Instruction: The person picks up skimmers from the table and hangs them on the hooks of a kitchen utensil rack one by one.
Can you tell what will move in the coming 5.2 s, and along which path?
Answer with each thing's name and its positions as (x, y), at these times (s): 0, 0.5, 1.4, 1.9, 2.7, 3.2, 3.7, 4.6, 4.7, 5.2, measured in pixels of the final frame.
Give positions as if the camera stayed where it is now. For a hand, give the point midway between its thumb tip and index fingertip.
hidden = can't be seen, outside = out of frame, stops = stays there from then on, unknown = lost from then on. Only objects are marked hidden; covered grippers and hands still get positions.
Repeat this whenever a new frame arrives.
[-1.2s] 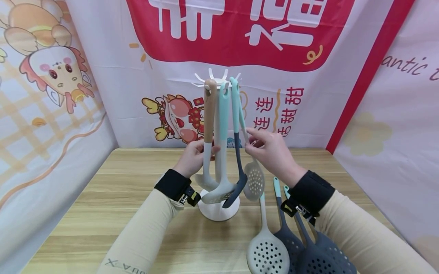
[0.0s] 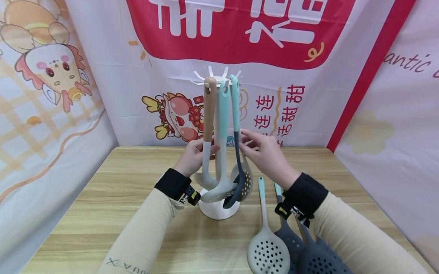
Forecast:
dark gray skimmer with mint handle: (313, 228) (313, 228) (313, 228) (315, 220) (312, 193) (286, 159) (268, 136) (261, 124) stops
right hand: (235, 139) (258, 154) (302, 200) (302, 211) (296, 184) (276, 151) (261, 129) (255, 117) stops

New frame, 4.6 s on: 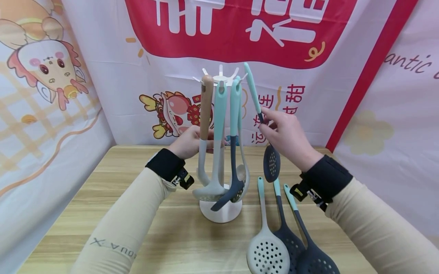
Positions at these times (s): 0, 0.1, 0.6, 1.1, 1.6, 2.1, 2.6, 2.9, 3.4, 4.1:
dark gray skimmer with mint handle: (263, 125) (263, 124) (263, 124) (262, 125) (260, 127) (258, 129) (253, 134) (249, 136) (244, 137) (241, 137)
right hand: (255, 116) (255, 115) (255, 114) (254, 116) (252, 119) (249, 121) (245, 127) (241, 128) (234, 128) (236, 136)

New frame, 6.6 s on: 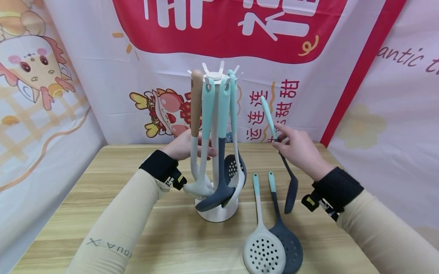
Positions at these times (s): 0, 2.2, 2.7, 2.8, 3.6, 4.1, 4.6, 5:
dark gray skimmer with mint handle: (283, 156) (246, 115) (246, 115) (246, 115) (247, 115) (242, 122) (242, 122) (250, 120)
right hand: (268, 134) (237, 97) (236, 98) (236, 98) (237, 100) (234, 103) stops

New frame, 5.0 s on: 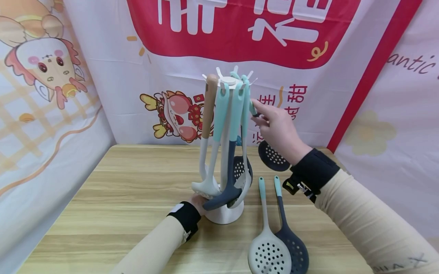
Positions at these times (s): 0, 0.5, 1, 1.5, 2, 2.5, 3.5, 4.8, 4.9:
dark gray skimmer with mint handle: (259, 123) (253, 132) (251, 137) (255, 140) stops
dark gray skimmer with mint handle: (284, 222) (284, 222) (284, 222) (284, 222) (284, 222) (286, 223) (307, 187) (286, 138) (287, 136)
right hand: (245, 109) (242, 113) (236, 120) (249, 145) (275, 199) (278, 214) (300, 182) (282, 140) (281, 139)

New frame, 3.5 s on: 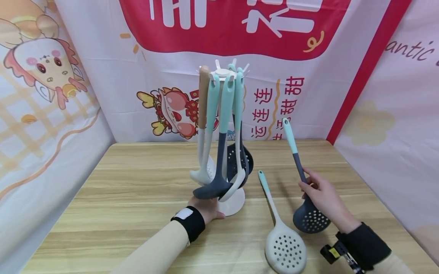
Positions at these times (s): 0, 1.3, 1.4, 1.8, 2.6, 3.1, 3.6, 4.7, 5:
white utensil rack with hooks: (227, 145) (228, 145) (228, 145) (228, 145) (227, 145) (226, 145) (223, 146) (218, 146) (218, 147)
dark gray skimmer with mint handle: (303, 179) (280, 129) (280, 128) (281, 129) (281, 127) (279, 122) (273, 121) (267, 123) (268, 121)
left hand: (218, 204) (217, 205) (217, 206) (225, 206) (227, 199) (224, 202) (219, 203) (211, 206) (213, 205)
right hand: (297, 174) (277, 133) (276, 131) (278, 131) (276, 129) (273, 124) (269, 122) (264, 123) (264, 122)

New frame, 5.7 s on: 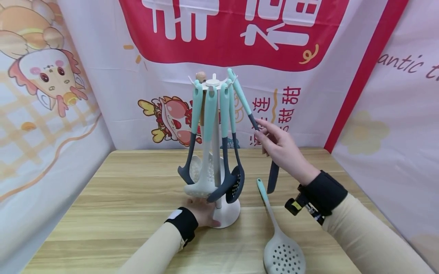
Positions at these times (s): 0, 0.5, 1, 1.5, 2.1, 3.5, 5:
dark gray skimmer with mint handle: (260, 132) (269, 127) (258, 134) (244, 137) (240, 137) stops
light gray skimmer with mint handle: (276, 228) (276, 228) (276, 228) (276, 228) (276, 228) (277, 226) (278, 204)
right hand: (251, 127) (256, 119) (248, 126) (239, 131) (233, 132) (264, 205) (265, 181)

